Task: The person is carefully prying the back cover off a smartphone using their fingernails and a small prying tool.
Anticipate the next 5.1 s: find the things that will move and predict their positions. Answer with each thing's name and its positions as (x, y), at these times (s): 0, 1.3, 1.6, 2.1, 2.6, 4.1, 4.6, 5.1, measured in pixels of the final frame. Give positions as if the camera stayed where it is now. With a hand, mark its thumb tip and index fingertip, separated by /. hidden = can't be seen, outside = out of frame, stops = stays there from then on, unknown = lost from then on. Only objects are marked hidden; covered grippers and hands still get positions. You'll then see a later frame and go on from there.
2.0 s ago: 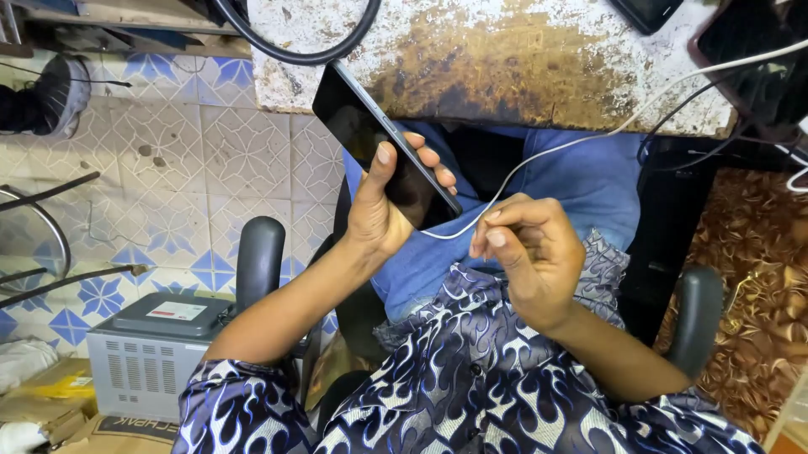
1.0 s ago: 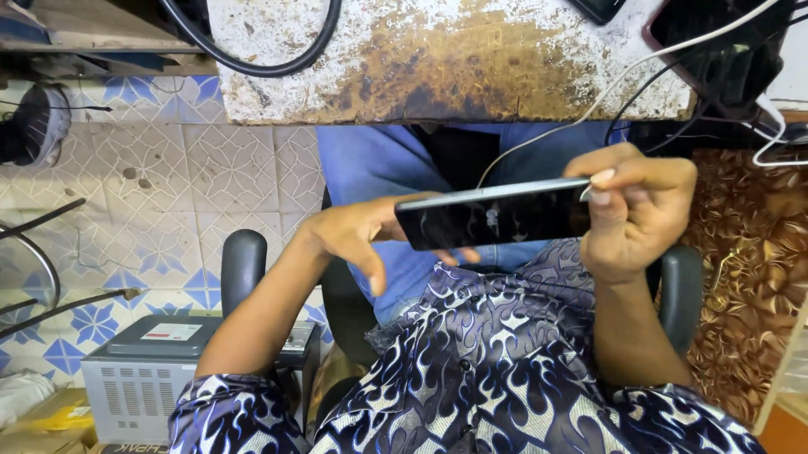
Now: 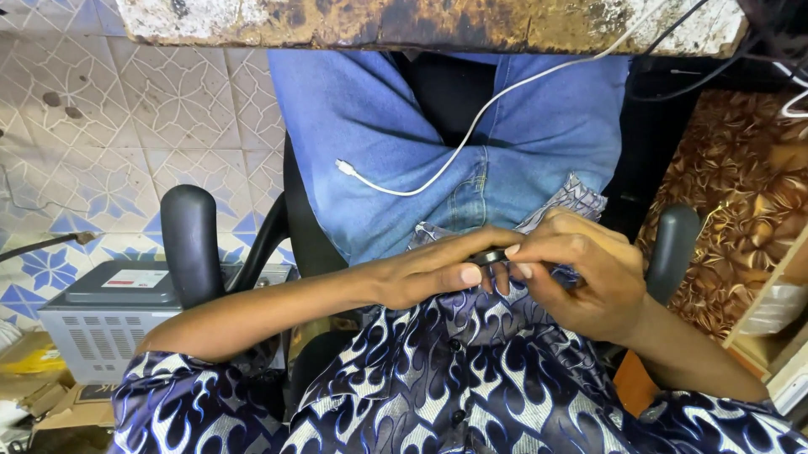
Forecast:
left hand: (477, 274)/(535, 246) (473, 269)/(521, 249) (467, 258)/(513, 243) (471, 265)/(513, 240) (460, 280)/(521, 248) (470, 263)/(521, 234) (483, 276)/(506, 275) (479, 272)/(491, 272)
right hand: (520, 262)/(507, 255) (518, 245)/(521, 257) (521, 233)/(518, 252) (510, 241)/(510, 250) (516, 259)/(503, 253) (510, 246)/(504, 244) (524, 256)/(515, 247) (526, 261)/(515, 258)

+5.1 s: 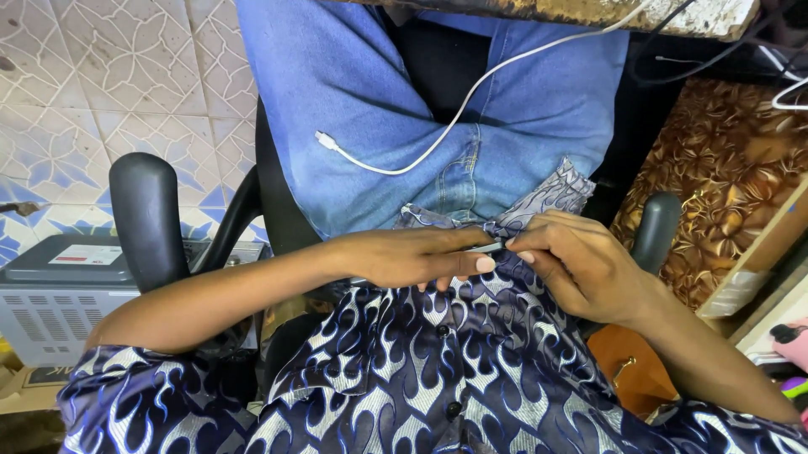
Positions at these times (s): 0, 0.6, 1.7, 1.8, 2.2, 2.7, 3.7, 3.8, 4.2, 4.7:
black smartphone: (484, 248) (470, 252) (469, 243) (462, 246) (485, 206) (363, 121) (354, 120) (353, 117) (335, 103) (344, 103)
small thin metal prying tool: hidden hidden hidden hidden hidden (470, 183) (478, 175) (478, 168) hidden hidden
left hand: (477, 263)/(485, 262) (483, 269)/(485, 267) (481, 279)/(485, 263) (486, 280)/(488, 241) (447, 131)/(498, 191) (380, 130)/(411, 95) (396, 130)/(413, 93) (395, 127)/(408, 90) (375, 96)/(371, 60) (381, 91)/(386, 59)
right hand: (526, 252)/(513, 249) (522, 247)/(518, 251) (513, 235)/(511, 231) (486, 244)/(483, 235) (586, 175)/(583, 168) (470, 198)/(468, 188) (456, 158)/(444, 148) (453, 154)/(441, 144) (423, 119)/(414, 109) (432, 133)/(427, 129)

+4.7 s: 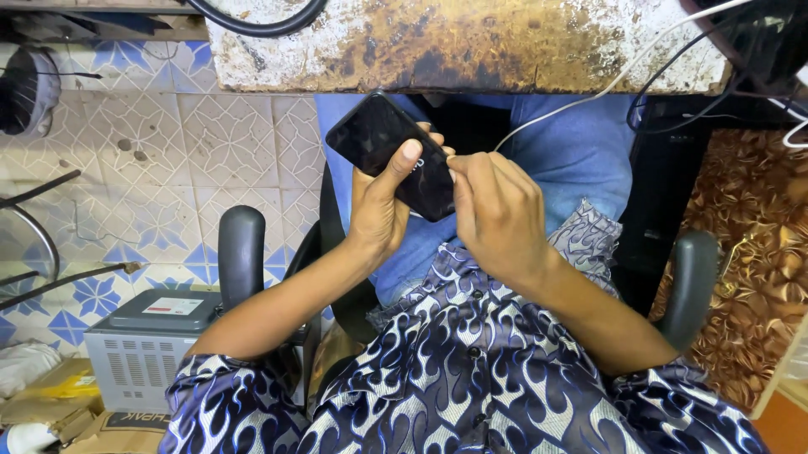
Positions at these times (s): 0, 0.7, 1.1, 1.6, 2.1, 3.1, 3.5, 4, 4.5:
black smartphone: (391, 155) (406, 178) (404, 178) (398, 164) (399, 157) (407, 173) (405, 177) (395, 165) (392, 167)
small thin metal prying tool: hidden (476, 189) (473, 187) hidden hidden (469, 161) (468, 164) hidden hidden
left hand: (418, 145)/(421, 124) (425, 178)/(447, 163) (426, 179)/(447, 164) (431, 158)/(421, 130) (432, 153)/(419, 137) (415, 155)/(413, 135) (420, 157)/(417, 139) (422, 164)/(413, 149) (416, 152)/(418, 118)
right hand: (455, 171)/(452, 168) (463, 184)/(451, 173) (464, 186)/(450, 176) (453, 162)/(444, 159) (449, 152)/(445, 144) (450, 158)/(441, 146) (449, 157)/(436, 148) (447, 155)/(437, 143) (446, 162)/(435, 154)

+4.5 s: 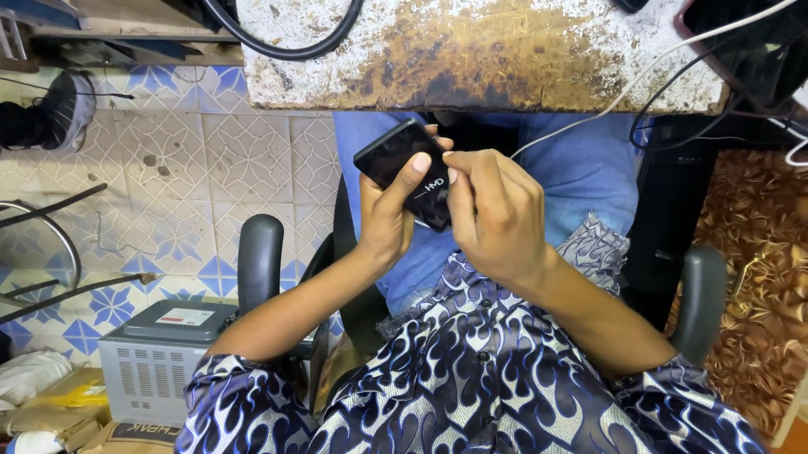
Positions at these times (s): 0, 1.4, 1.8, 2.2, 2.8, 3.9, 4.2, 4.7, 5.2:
black smartphone: (407, 173) (413, 178) (426, 189) (429, 193) (428, 201) (427, 187) (439, 198) (443, 195) (480, 228)
small thin metal prying tool: hidden hidden hidden (479, 171) (482, 179) (489, 158) (491, 153) (508, 169) (523, 216)
left hand: (429, 159)/(431, 129) (434, 163)/(431, 154) (436, 159)/(438, 155) (439, 173)/(442, 155) (439, 190)/(452, 173) (451, 173)/(450, 156) (462, 179)/(460, 163) (467, 190)/(472, 171) (509, 245)/(513, 224)
right hand: (456, 167)/(447, 160) (449, 151)/(441, 145) (461, 155)/(455, 150) (476, 168)/(468, 152) (471, 176)/(461, 170) (466, 154)/(458, 149) (475, 153)/(467, 147) (491, 171)/(484, 158) (512, 217)/(500, 210)

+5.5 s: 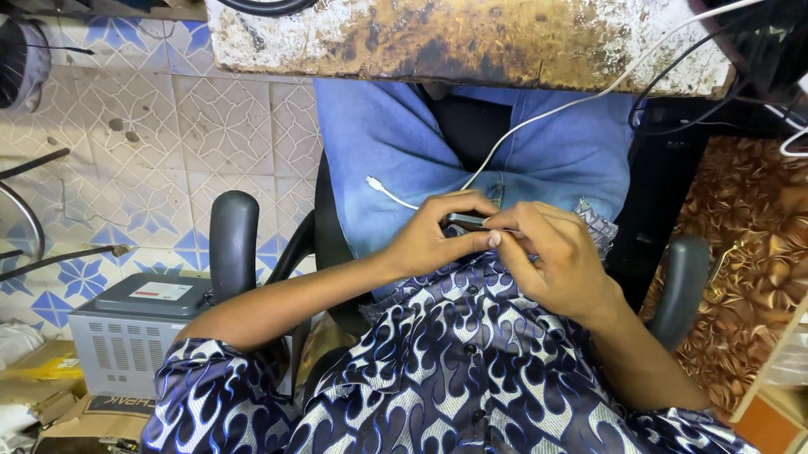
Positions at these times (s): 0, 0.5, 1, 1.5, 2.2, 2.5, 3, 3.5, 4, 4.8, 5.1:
black smartphone: (467, 223) (460, 223) (462, 225) (454, 210) (474, 212) (478, 221) (478, 220) (475, 219) (467, 215) (481, 217) (481, 219)
small thin metal prying tool: hidden hidden hidden hidden (512, 202) hidden hidden hidden hidden (506, 190) (488, 189)
left hand: (503, 244)/(506, 224) (499, 237)/(502, 220) (498, 237)/(493, 226) (489, 217)/(491, 203) (489, 210)/(501, 209) (492, 228)/(495, 230) (493, 227)/(496, 227) (492, 222)/(496, 226) (487, 222)/(489, 227) (495, 234)/(490, 224) (493, 235)/(491, 224)
right hand: (494, 231)/(487, 224) (485, 224)/(476, 222) (485, 218)/(483, 221) (477, 211)/(483, 226) (502, 199)/(494, 194) (508, 210)/(500, 204) (511, 211)/(502, 207) (500, 208)/(492, 208) (493, 211)/(489, 207) (497, 201)/(491, 202) (481, 192)/(476, 187)

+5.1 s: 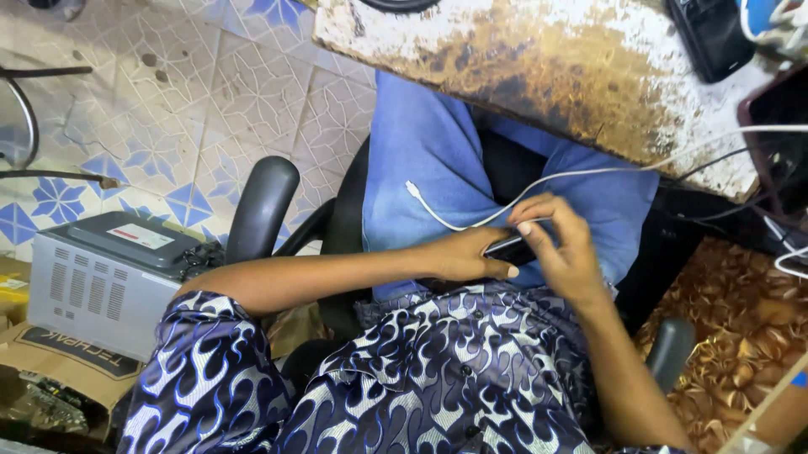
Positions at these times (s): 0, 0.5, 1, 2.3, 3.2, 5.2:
black smartphone: (510, 248) (487, 253) (487, 131) (415, 83) (424, 95) (448, 122)
small thin metal prying tool: (535, 222) hidden hidden (590, 50) stops
left hand: (519, 265)/(518, 255) (515, 262)/(525, 252) (485, 148)/(496, 117) (440, 93)/(439, 67) (468, 105)/(446, 78) (469, 115)/(458, 109)
right hand: (521, 223)/(518, 217) (554, 202)/(556, 198) (583, 153)/(593, 149) (468, 163)/(459, 153) (466, 171)/(466, 165) unknown

